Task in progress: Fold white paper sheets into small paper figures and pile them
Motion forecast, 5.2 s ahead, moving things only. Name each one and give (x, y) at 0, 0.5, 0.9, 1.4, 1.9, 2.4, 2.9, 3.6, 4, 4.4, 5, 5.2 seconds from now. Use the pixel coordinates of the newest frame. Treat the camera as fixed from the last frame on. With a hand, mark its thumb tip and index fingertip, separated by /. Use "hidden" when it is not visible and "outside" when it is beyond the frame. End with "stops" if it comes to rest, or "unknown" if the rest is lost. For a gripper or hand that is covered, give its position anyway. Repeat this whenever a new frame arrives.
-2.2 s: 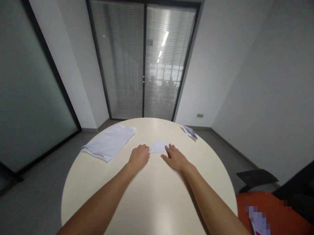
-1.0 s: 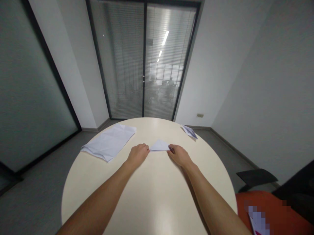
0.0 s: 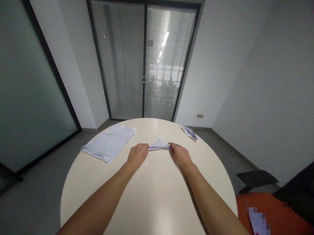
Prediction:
white folded paper: (159, 145) (160, 144) (161, 146) (161, 147) (156, 147) (156, 150) (157, 154) (158, 154) (159, 155) (159, 155) (156, 152) (156, 152)
left hand: (147, 149)/(148, 149) (148, 149)/(149, 149) (148, 148)/(149, 148) (153, 153)/(154, 153) (155, 156)/(153, 156) (153, 154)/(153, 147) (157, 160)/(157, 150) (158, 163)/(159, 151) (158, 162)/(160, 153) (158, 161)/(159, 152) (155, 155)/(155, 149) (156, 157)/(155, 149)
right hand: (173, 150)/(169, 144) (175, 145)/(173, 144) (177, 146)/(174, 143) (169, 143)/(167, 141) (159, 152)/(158, 150) (159, 159)/(155, 157) (159, 157)/(157, 148) (158, 157)/(160, 147) (159, 156)/(160, 146) (162, 157)/(161, 147) (156, 163)/(157, 149) (156, 162)/(158, 149)

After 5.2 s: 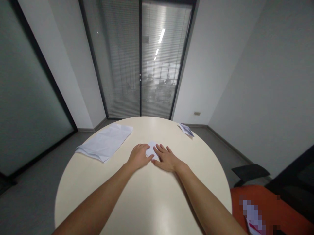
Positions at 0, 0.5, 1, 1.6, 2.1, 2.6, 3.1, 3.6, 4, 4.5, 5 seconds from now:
white folded paper: (152, 151) (152, 151) (151, 151) (153, 152) (153, 151) (153, 152) (154, 154) (153, 154) (152, 156) stops
left hand: (152, 155)/(151, 147) (151, 153)/(150, 147) (152, 156)/(152, 148) (155, 159)/(155, 151) (151, 156)/(154, 152) (150, 156)/(151, 155) (148, 149)/(150, 151) (146, 150)/(149, 145) (147, 151)/(150, 149) (148, 153)/(150, 152) (150, 156)/(154, 151)
right hand: (152, 161)/(154, 147) (152, 162)/(153, 147) (155, 156)/(153, 148) (157, 154)/(155, 146) (155, 161)/(153, 150) (158, 162)/(156, 153) (161, 150)/(159, 150) (162, 150)/(158, 146) (156, 154)/(150, 149) (154, 156)/(152, 148) (155, 159)/(151, 148)

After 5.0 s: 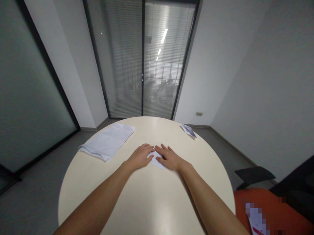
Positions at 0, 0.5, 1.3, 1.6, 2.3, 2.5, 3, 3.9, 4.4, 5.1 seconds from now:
white folded paper: (156, 158) (155, 158) (154, 157) (156, 157) (159, 158) (159, 157) (155, 141) (154, 158) (159, 159) (158, 159)
left hand: (153, 156)/(156, 151) (146, 158)/(147, 147) (148, 157)/(152, 150) (150, 157)/(154, 156) (151, 155)/(156, 157) (153, 154)/(157, 153) (152, 139)/(148, 134) (150, 148)/(153, 146) (153, 157)/(157, 151) (156, 158)/(159, 153)

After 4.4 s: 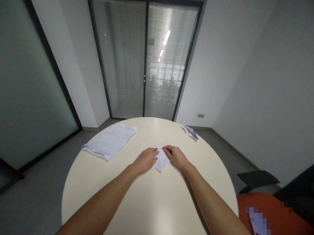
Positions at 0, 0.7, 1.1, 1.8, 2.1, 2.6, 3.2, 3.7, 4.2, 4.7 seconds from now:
white folded paper: (161, 160) (161, 160) (160, 159) (158, 155) (159, 156) (159, 155) (160, 158) (161, 158) (160, 155) (160, 153)
left hand: (156, 158)/(160, 153) (158, 159)/(162, 154) (159, 161)/(161, 153) (157, 158)/(159, 152) (159, 166)/(159, 158) (159, 165)/(159, 157) (160, 170)/(162, 161) (161, 168)/(162, 155) (160, 164)/(159, 154) (159, 163)/(159, 154)
right hand: (165, 150)/(162, 149) (162, 154)/(157, 149) (162, 155)/(158, 151) (160, 158)/(157, 156) (162, 157)/(158, 153) (164, 158)/(159, 154) (163, 153)/(158, 148) (165, 154)/(161, 147) (165, 156)/(162, 148) (170, 158)/(167, 158)

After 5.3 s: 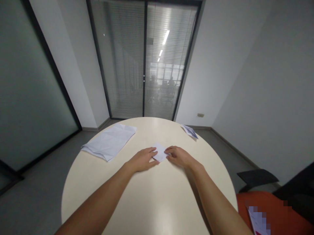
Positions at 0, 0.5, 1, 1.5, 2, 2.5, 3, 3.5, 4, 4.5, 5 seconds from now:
left hand: (159, 162)/(159, 153) (153, 151)/(155, 152) (151, 151)/(154, 144) (152, 153)/(157, 150) (157, 156)/(159, 152) (154, 154)/(156, 150) (154, 155)/(154, 150) (154, 155)/(154, 148) (155, 155)/(155, 148) stops
right hand: (168, 156)/(163, 155) (167, 152)/(166, 155) (167, 151)/(165, 151) (163, 155)/(155, 150) (164, 159)/(162, 149) (158, 161)/(160, 150) (160, 158)/(159, 151) (161, 158)/(158, 152) (164, 155)/(161, 150) (162, 155)/(158, 151) (165, 154)/(161, 152)

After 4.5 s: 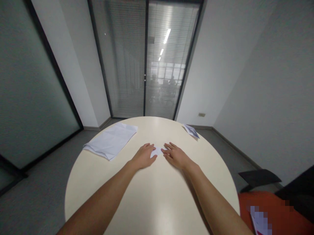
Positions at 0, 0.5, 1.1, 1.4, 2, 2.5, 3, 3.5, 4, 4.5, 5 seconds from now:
left hand: (156, 155)/(156, 149) (156, 156)/(156, 150) (155, 155)/(157, 149) (156, 154)/(157, 150) (156, 150)/(157, 145) (156, 150)/(156, 138) (153, 152)/(161, 146) (155, 155)/(164, 153) (159, 157)/(161, 157) (160, 159)/(162, 155) (160, 161)/(161, 151)
right hand: (164, 154)/(160, 151) (166, 153)/(162, 151) (166, 152)/(164, 150) (165, 151)/(163, 150) (164, 151)/(162, 151) (166, 149)/(164, 146) (167, 148)/(165, 146) (164, 151)/(161, 149) (163, 157)/(160, 150) (162, 159)/(157, 149) (162, 161)/(162, 148)

